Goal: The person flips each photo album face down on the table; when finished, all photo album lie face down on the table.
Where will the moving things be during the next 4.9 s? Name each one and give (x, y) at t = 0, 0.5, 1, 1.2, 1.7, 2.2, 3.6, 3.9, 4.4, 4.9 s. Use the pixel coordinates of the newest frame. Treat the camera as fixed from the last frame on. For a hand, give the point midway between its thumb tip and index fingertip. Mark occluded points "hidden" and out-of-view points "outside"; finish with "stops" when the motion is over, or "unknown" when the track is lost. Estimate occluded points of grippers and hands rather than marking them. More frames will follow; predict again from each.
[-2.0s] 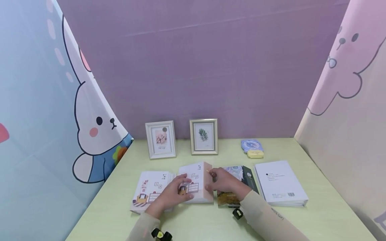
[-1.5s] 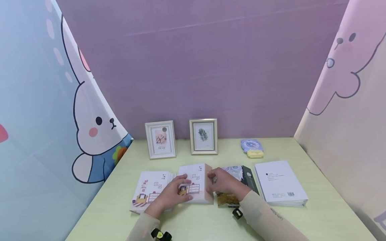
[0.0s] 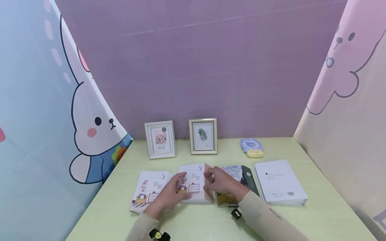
left hand: (187, 184) (171, 175) (152, 174) (147, 175) (140, 177) (138, 178) (138, 177) stops
right hand: (203, 182) (195, 180) (187, 185) (186, 187) (180, 189) (170, 195) (162, 204) (162, 203) stops

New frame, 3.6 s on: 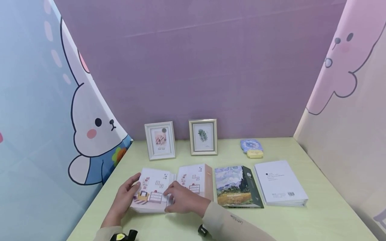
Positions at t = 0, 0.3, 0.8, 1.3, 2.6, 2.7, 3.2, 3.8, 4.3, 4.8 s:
white illustrated photo album with peach spine: (153, 189) (153, 189) (153, 188) (154, 187) (157, 186) (156, 186) (157, 185) stops
left hand: (138, 177) (137, 176) (137, 176) (137, 175) (144, 179) (144, 179) (147, 180) (153, 183) stops
right hand: (163, 204) (163, 204) (162, 203) (161, 201) (159, 193) (159, 192) (159, 186) (163, 179) (164, 178) (166, 177)

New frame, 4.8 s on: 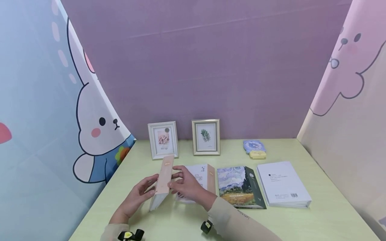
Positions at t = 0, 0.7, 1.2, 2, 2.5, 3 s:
right hand: (169, 176) (172, 181) (171, 189) (170, 196) stops

